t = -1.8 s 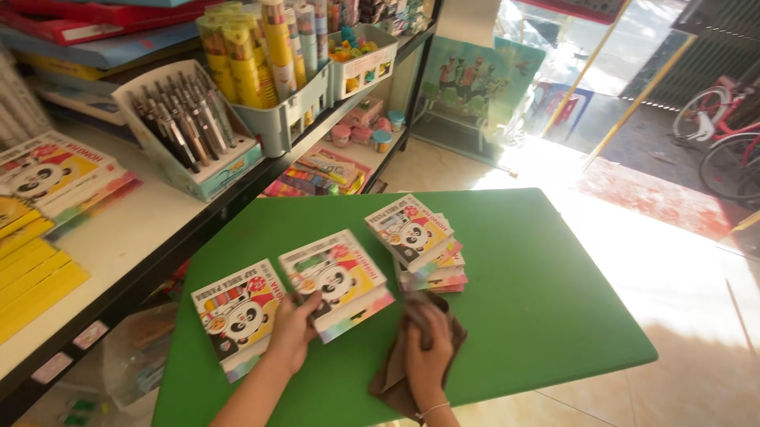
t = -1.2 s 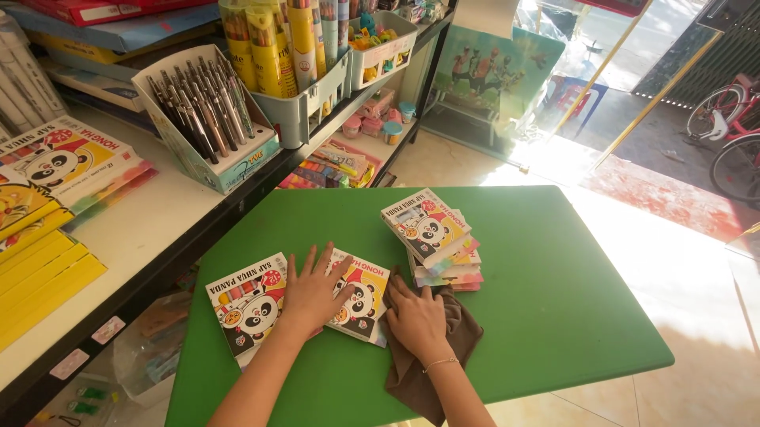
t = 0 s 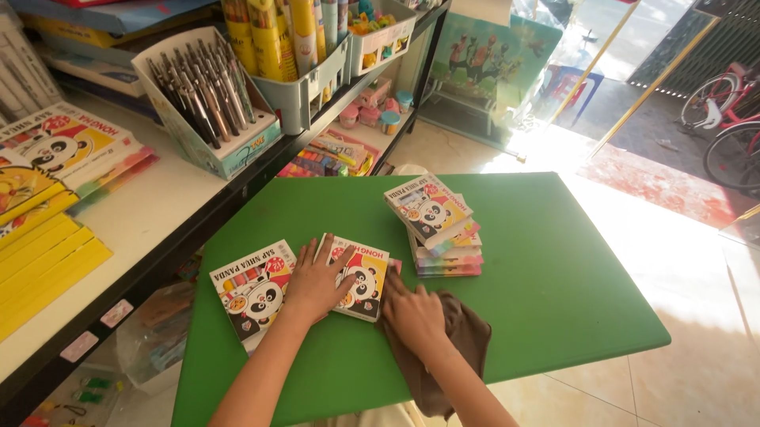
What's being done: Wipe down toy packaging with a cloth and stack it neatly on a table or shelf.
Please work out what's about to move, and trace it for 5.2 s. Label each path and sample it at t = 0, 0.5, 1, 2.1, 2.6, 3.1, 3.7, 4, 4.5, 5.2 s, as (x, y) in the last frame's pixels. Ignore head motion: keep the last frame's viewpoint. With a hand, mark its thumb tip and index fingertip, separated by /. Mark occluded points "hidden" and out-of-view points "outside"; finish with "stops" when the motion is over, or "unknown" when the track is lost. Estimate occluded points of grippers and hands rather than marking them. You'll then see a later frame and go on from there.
brown cloth: (446, 344) (446, 346) (440, 332) (426, 340) (439, 340) (437, 338) (404, 327) (337, 261) (326, 264) (396, 333)
panda crayon box: (356, 279) (360, 289) (374, 308) (380, 293) (372, 298) (378, 299) (338, 333) (372, 323) (355, 330) (257, 293)
left hand: (352, 279)/(350, 249) (351, 276)/(352, 254) (356, 298)/(340, 262) (343, 286)/(336, 255) (353, 282)/(313, 260) (362, 282)/(355, 272) (311, 325)/(308, 315) (322, 307)/(330, 303) (308, 306)/(313, 311) (265, 242)/(261, 243)
right hand: (388, 304)/(388, 283) (395, 355)/(382, 335) (379, 310)/(376, 283) (354, 328)/(345, 305) (388, 307)/(389, 287) (434, 273)/(425, 259) (380, 262)/(374, 262) (402, 257)/(381, 255) (393, 261)/(365, 254) (413, 284)/(399, 284)

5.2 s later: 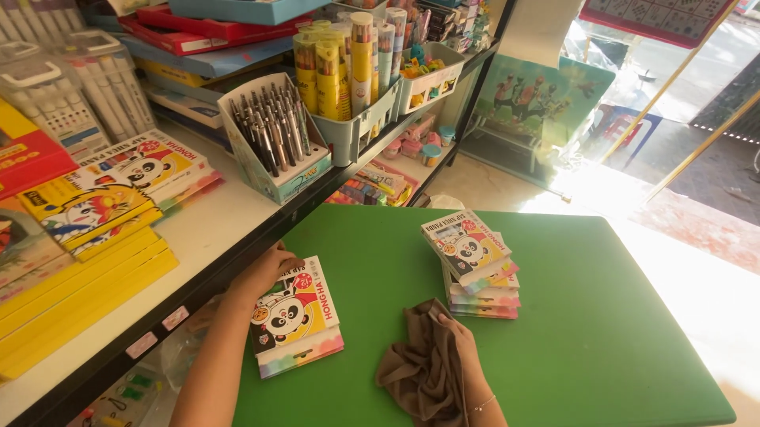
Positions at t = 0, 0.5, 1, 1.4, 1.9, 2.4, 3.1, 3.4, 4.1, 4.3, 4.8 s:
brown cloth: (422, 365) (423, 361) (433, 357) (501, 359) (439, 385) (441, 393) (436, 388) (451, 407) (404, 353) (394, 348) (415, 348)
panda crayon box: (465, 247) (465, 247) (461, 243) (391, 302) (374, 316) (369, 319) (366, 325) (374, 327) (367, 325) (380, 326) (370, 341)
left hand: (303, 263)/(300, 263) (334, 247)/(327, 243) (430, 236)/(418, 223) (351, 316)/(346, 301) (344, 320)/(332, 303) (341, 322)/(329, 302) (337, 326)/(326, 306) (335, 321)/(332, 303) (328, 326)/(332, 311) (337, 333)/(330, 313) (326, 338)/(324, 317)
right hand: (442, 316)/(427, 316) (448, 319)/(431, 317) (464, 361)/(449, 351) (525, 318)/(504, 304) (413, 335)/(406, 313) (412, 334)/(404, 309) (409, 366)/(400, 337) (452, 371)/(436, 368) (368, 349)/(365, 313) (345, 339)/(334, 305) (373, 281)/(379, 291)

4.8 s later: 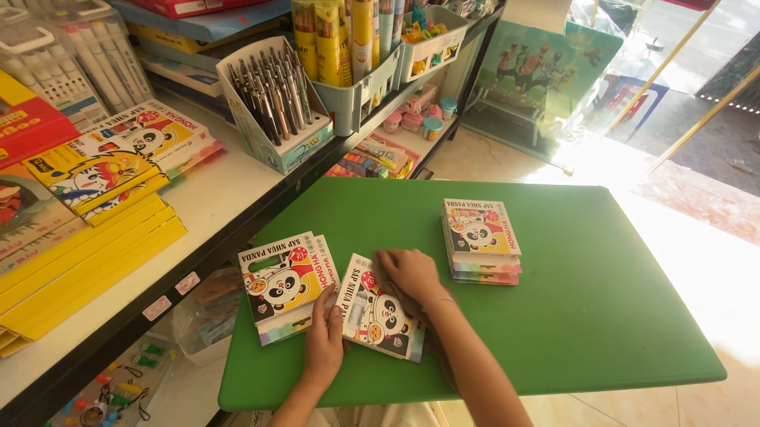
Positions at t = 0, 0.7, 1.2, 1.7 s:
left hand: (336, 309)/(333, 289) (386, 319)/(358, 280) (381, 324)/(363, 305) (349, 312)/(345, 297)
right hand: (381, 254)/(387, 263) (435, 232)/(428, 242) (418, 259)/(425, 263) (404, 245)/(416, 261)

